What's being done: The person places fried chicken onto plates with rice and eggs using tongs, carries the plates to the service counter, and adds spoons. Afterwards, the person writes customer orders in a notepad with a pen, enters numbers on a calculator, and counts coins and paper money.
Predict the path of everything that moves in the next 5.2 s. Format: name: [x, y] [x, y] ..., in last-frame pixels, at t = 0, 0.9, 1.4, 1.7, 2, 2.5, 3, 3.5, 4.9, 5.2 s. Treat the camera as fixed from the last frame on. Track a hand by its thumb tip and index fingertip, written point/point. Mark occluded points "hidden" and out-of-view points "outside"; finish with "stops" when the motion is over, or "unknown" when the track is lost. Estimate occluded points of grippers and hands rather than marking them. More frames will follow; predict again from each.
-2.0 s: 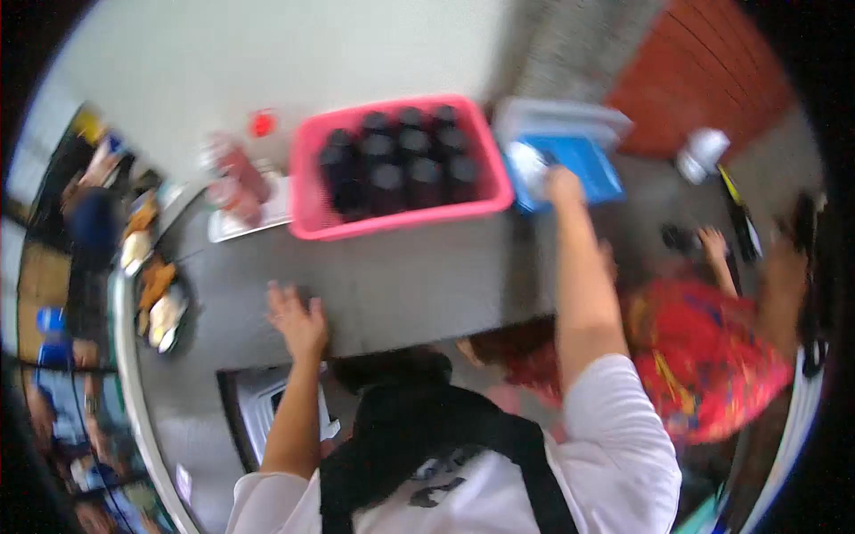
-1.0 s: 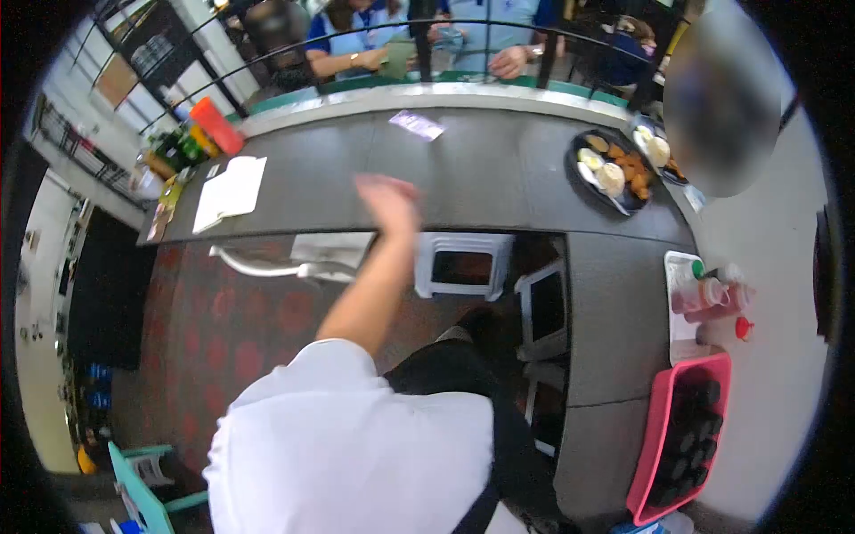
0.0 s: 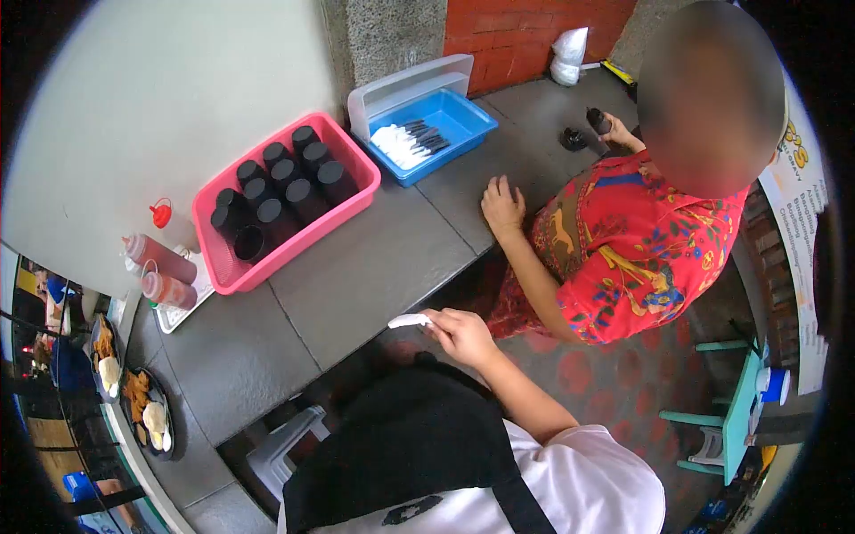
napkin-wrapped spoon and fork: [414, 320] [387, 314] [248, 443] [300, 405] [339, 350] [394, 367] [434, 405] [519, 530] [547, 464] [512, 529]
left hand: [331, 424]/[333, 424] [342, 430]/[345, 426] [351, 449]/[355, 440] [355, 489]/[365, 479] [336, 465]/[343, 449] [340, 467]/[335, 455] [428, 530]/[416, 526] outside/[480, 522] outside outside
right hand: [432, 325]/[426, 314] [407, 319]/[399, 307] [283, 421]/[284, 415] [319, 397]/[319, 395] [357, 347]/[348, 343] [412, 364]/[399, 359] [448, 415]/[433, 415] [533, 516]/[520, 519] [564, 464]/[549, 463] [531, 524]/[520, 526]

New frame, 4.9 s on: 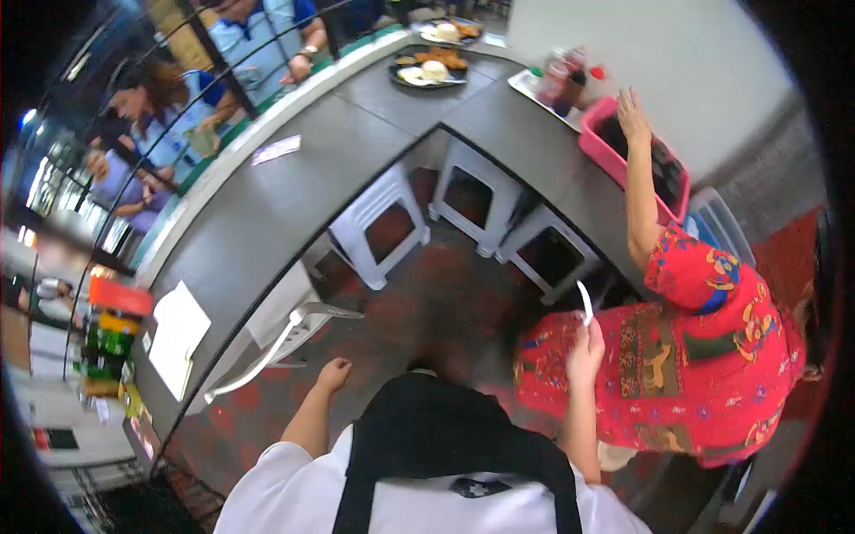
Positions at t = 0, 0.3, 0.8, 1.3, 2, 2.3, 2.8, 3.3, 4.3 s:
napkin-wrapped spoon and fork: [586, 307] [520, 288] [296, 476] outside outside outside outside hidden hidden
left hand: [350, 366]/[347, 367] [340, 372]/[339, 373] outside outside outside outside outside outside unknown
right hand: [586, 327]/[581, 316] [517, 315]/[511, 306] [314, 483]/[316, 486] outside outside outside outside unknown

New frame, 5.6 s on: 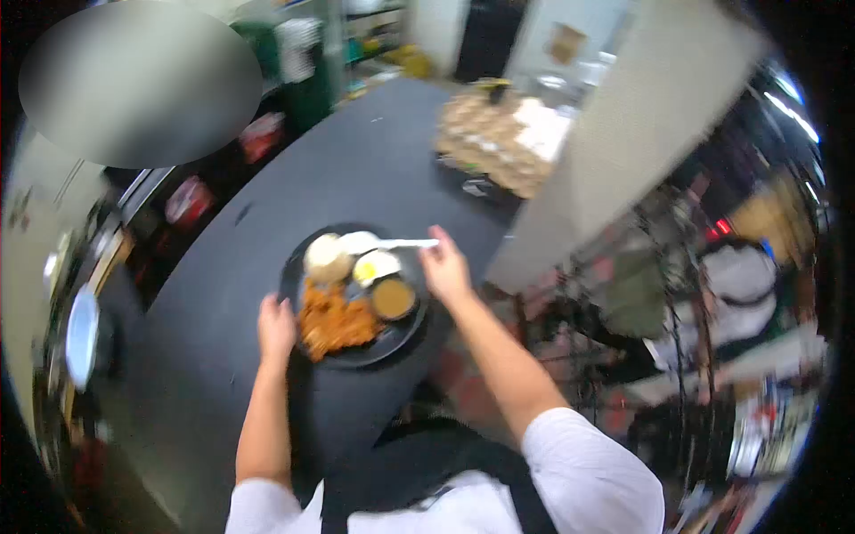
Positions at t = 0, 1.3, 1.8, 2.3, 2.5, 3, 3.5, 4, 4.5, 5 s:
napkin-wrapped spoon and fork: [381, 243] outside outside outside hidden hidden hidden hidden hidden hidden
black plate of fried chicken, rice and egg: [353, 295] outside outside outside outside hidden hidden hidden hidden [738, 515]
left hand: [285, 298]/[278, 291] outside outside outside outside unknown
right hand: [421, 253]/[433, 232] outside outside unknown

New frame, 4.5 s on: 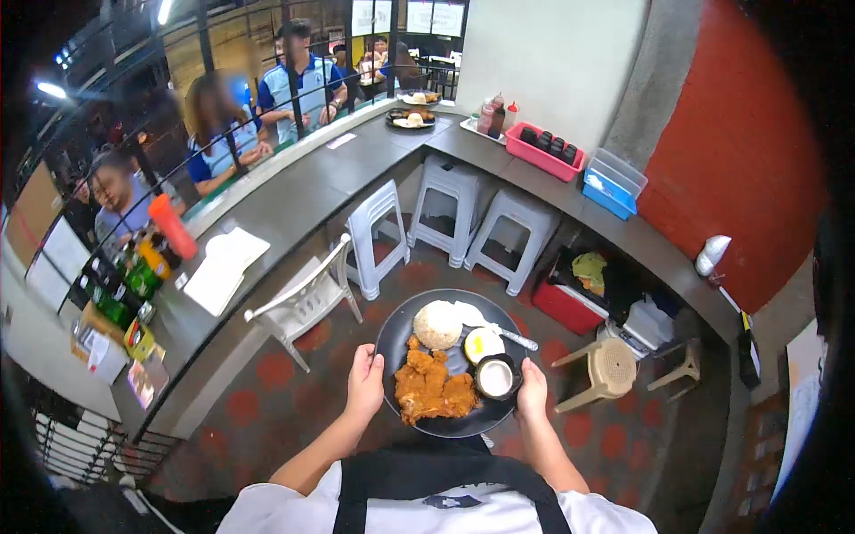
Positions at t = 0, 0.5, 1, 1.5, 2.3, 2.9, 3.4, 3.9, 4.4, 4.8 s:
napkin-wrapped spoon and fork: [490, 326] [490, 164] [469, 130] [461, 122] [452, 122] [447, 118] hidden hidden hidden hidden
black plate of fried chicken, rice and egg: [449, 363] [468, 176] [449, 130] [446, 123] [442, 125] stops
white spiral notepad: [224, 270] [224, 270] [224, 270] [224, 270] [224, 270] [224, 270] [224, 270] [224, 270] [201, 265] [176, 265]
left hand: [379, 353]/[382, 350] [407, 168]/[414, 175] [386, 129]/[385, 133] [404, 114]/[405, 118] [396, 108]/[392, 113] [398, 124]/[398, 125] [379, 176]/[380, 177] [341, 261]/[339, 264] [263, 299]/[260, 297] [182, 300]/[179, 297]
right hand: [528, 357]/[513, 357] [514, 178]/[505, 182] [481, 138]/[476, 142] [472, 125]/[470, 130] [467, 121]/[468, 125] [465, 121]/[465, 122] [449, 141]/[449, 142] [290, 216]/[283, 224] [221, 238]/[216, 239] [194, 250]/[191, 248]

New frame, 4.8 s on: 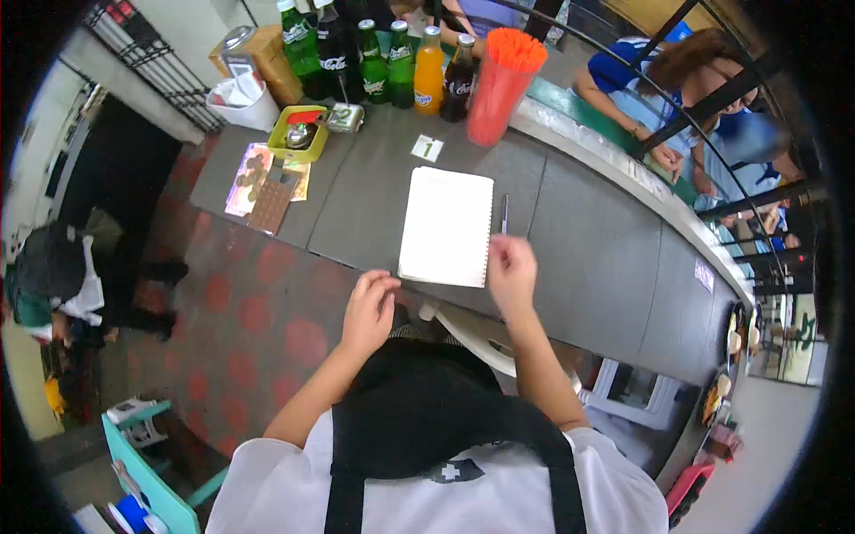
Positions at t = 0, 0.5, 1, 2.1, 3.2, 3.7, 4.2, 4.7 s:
white spiral notepad: [448, 227] [446, 210] [573, 292] [586, 302] [587, 297] [588, 301] [612, 311] [527, 287]
purple pen: [504, 216] [523, 240] [619, 320] [604, 294] [597, 276] [633, 310] [629, 318] [646, 325]
left hand: [392, 296]/[394, 282] [433, 226]/[411, 184] [540, 320]/[549, 283] [540, 335]/[566, 309] [542, 331]/[568, 305] [542, 335]/[568, 307] [558, 346]/[586, 319] unknown
right hand: [490, 253]/[491, 246] [523, 258]/[525, 237] [617, 304]/[614, 307] [590, 272]/[591, 274] [576, 262]/[581, 273] [629, 288]/[627, 291] [627, 302]/[632, 305] [651, 306]/[656, 311]

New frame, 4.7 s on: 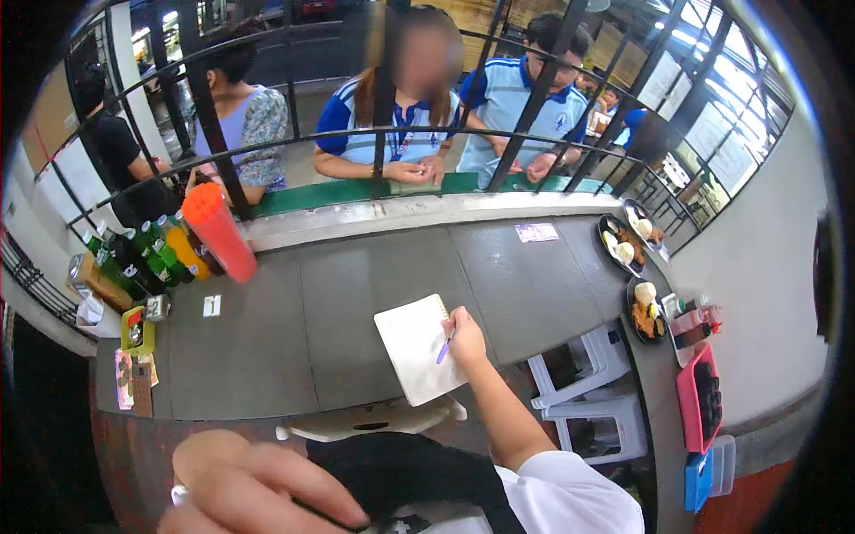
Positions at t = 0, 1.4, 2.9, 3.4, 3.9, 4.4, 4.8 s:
white spiral notepad: [421, 348] [421, 348] [421, 348] [421, 348] [278, 345] [280, 343] hidden
purple pen: [446, 344] [288, 376] [289, 380] [287, 386] [287, 333] stops
right hand: [446, 321]/[456, 321] [300, 358]/[301, 352] [300, 366]/[301, 357] [293, 362]/[299, 359] [272, 311]/[278, 318] [270, 318]/[275, 328] [272, 317]/[278, 327]

